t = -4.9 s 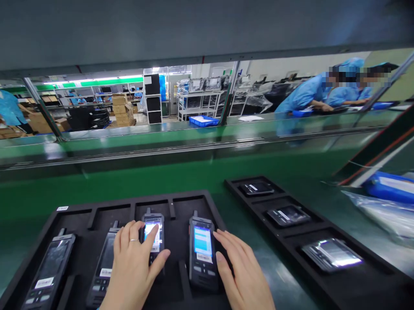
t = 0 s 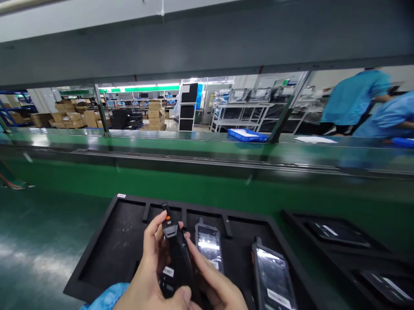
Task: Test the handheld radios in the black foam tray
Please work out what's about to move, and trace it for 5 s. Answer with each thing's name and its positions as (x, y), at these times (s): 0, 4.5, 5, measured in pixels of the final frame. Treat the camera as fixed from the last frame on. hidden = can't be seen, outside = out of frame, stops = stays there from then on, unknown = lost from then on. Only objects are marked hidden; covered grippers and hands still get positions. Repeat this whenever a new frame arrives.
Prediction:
black handheld radio: (180, 258) (115, 242) (115, 242)

